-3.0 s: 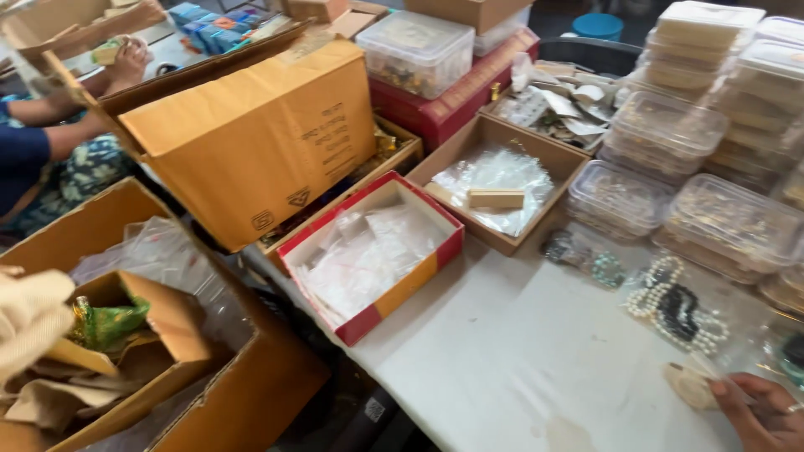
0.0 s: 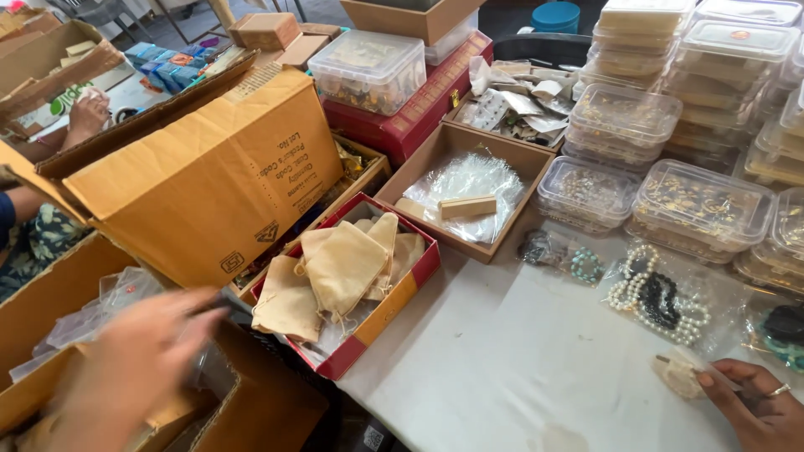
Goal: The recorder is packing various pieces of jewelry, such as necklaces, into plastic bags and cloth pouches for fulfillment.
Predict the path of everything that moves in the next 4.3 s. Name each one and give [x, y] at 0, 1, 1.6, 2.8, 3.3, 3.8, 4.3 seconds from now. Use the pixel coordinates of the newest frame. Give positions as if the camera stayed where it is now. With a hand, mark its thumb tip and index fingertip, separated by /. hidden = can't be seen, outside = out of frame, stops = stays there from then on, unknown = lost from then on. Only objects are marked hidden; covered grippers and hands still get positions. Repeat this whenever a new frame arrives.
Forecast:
small clear packet with pale bracelet: [678, 374] [694, 387] [702, 391] [618, 388] [612, 366] [623, 363] hidden
beige drawstring pouch: hidden hidden [493, 270] [569, 319] [549, 309] [558, 309] [581, 310]
left hand: [198, 325]/[199, 297] [371, 231]/[391, 220] [457, 247]/[476, 236] [602, 353]/[602, 354] [601, 353]/[601, 348] [597, 344]/[597, 339] [598, 332]/[606, 329]
right hand: [704, 377]/[710, 372] [733, 399]/[732, 388] [728, 395]/[728, 385] [645, 395]/[638, 387] [594, 397]/[605, 369] [588, 401]/[595, 358] [617, 416]/[612, 346]

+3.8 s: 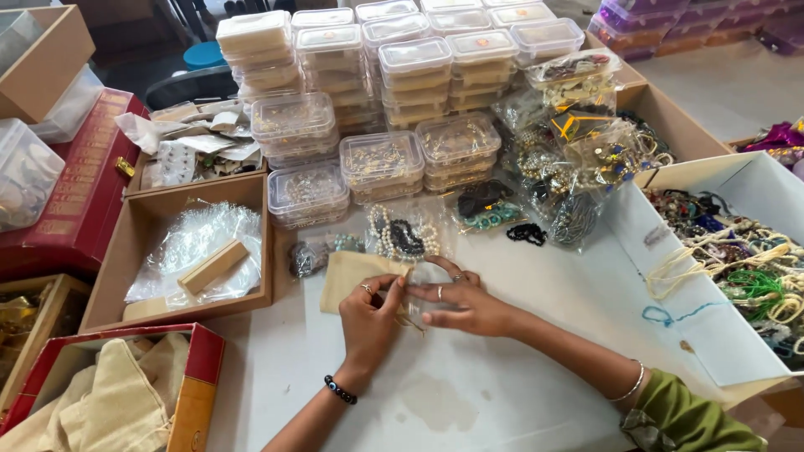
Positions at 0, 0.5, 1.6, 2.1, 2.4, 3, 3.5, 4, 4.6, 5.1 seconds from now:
beige drawstring pouch: [362, 281] [374, 269] [386, 348] [411, 221] [437, 277] [461, 289] [448, 295] [451, 298] [445, 292] [444, 291]
left hand: [401, 283]/[400, 279] [394, 274]/[398, 267] [400, 348]/[426, 290] [344, 286]/[384, 256] [398, 306]/[389, 276] [469, 354]/[478, 333] [409, 336]/[416, 324] [405, 345]/[419, 333] [445, 328]/[449, 310] [441, 347]/[446, 318]
right hand: [426, 325]/[409, 293] [445, 317]/[410, 276] [403, 344]/[388, 329] [437, 223]/[434, 222] [477, 306]/[466, 299] [508, 303]/[494, 294] [501, 309]/[493, 302] [492, 327]/[481, 310] [467, 316]/[464, 301] [477, 351]/[452, 308]

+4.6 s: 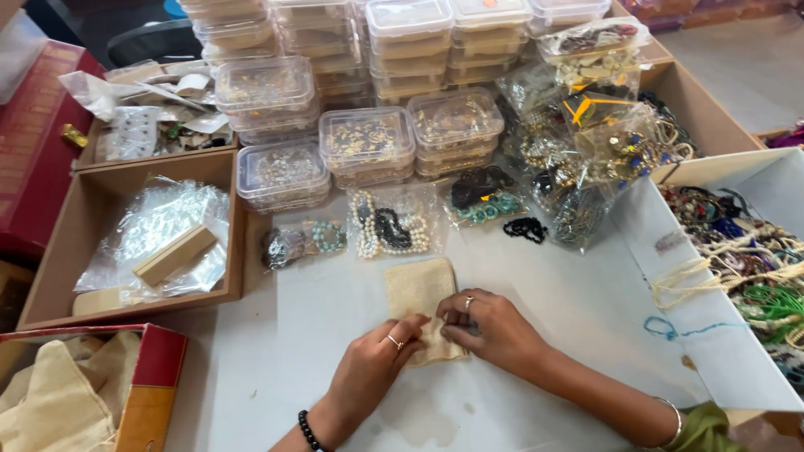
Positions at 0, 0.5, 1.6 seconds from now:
left hand: [420, 347]/[426, 327] [414, 368]/[422, 336] [407, 345]/[407, 322]
right hand: [446, 334]/[444, 315] [453, 374]/[429, 325] [447, 321]/[439, 312]

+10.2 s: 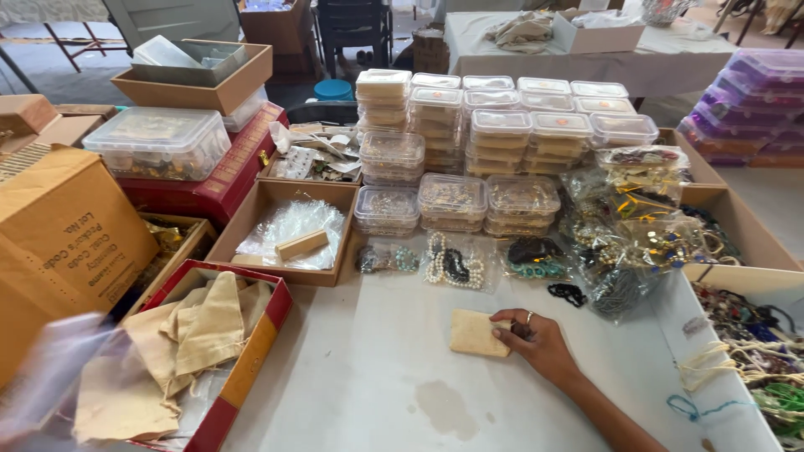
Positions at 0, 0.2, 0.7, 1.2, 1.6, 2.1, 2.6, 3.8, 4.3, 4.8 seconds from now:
beige drawstring pouch: [479, 334] [515, 299] [475, 332] [461, 342] [465, 334] [464, 336] [462, 337] hidden hidden hidden
small clear plastic box with hinged lid: [50, 377] [383, 332] [470, 345] [461, 334] [460, 325] [463, 331] [466, 340] [425, 69] [420, 63] [421, 62]
left hand: [83, 368]/[91, 360] [323, 318]/[324, 307] [442, 293]/[451, 287] [441, 310]/[438, 285] [449, 371]/[453, 349] [439, 361]/[447, 346] [439, 363]/[452, 336] [400, 314]/[393, 295] unknown
right hand: [500, 332]/[498, 323] [542, 311]/[542, 295] [498, 323]/[491, 316] [479, 333]/[479, 320] [480, 330]/[483, 319] [486, 348]/[490, 297] [474, 376]/[485, 353] [430, 67]/[432, 46] [430, 70]/[432, 55] [440, 87]/[434, 69]

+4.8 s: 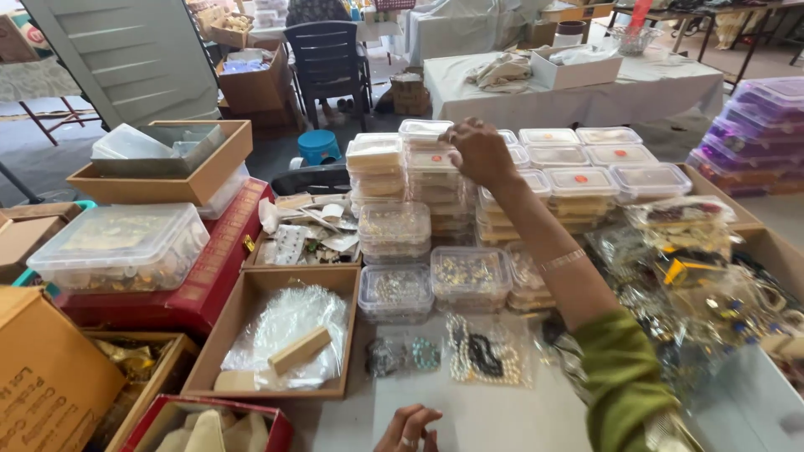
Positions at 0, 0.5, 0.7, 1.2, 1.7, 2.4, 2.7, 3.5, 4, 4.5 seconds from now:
beige drawstring pouch: [207, 434] [207, 434] [207, 434] [221, 420] [490, 435] [436, 420] [405, 418] [405, 418] [375, 415] [438, 426]
clear packet with light blue bead bracelet: [425, 353] [425, 353] [425, 353] [425, 353] [425, 353] [425, 353] [425, 353] [438, 357] [500, 380] [481, 424]
left hand: [428, 427]/[433, 415] outside/[466, 448] [359, 437]/[362, 422] [234, 416]/[205, 397] [471, 417]/[476, 403] [407, 409]/[390, 368] [372, 398]/[381, 367] [439, 364]/[445, 356] [463, 412]/[439, 381] [456, 428]/[451, 431]
right hand: [452, 157]/[443, 140] [492, 436]/[512, 432] [501, 446]/[518, 447] [509, 450]/[523, 448] [518, 451]/[507, 425] [511, 448]/[509, 432] [513, 451]/[510, 435] [508, 428]/[505, 401] [510, 382]/[503, 372] [498, 414]/[493, 406]

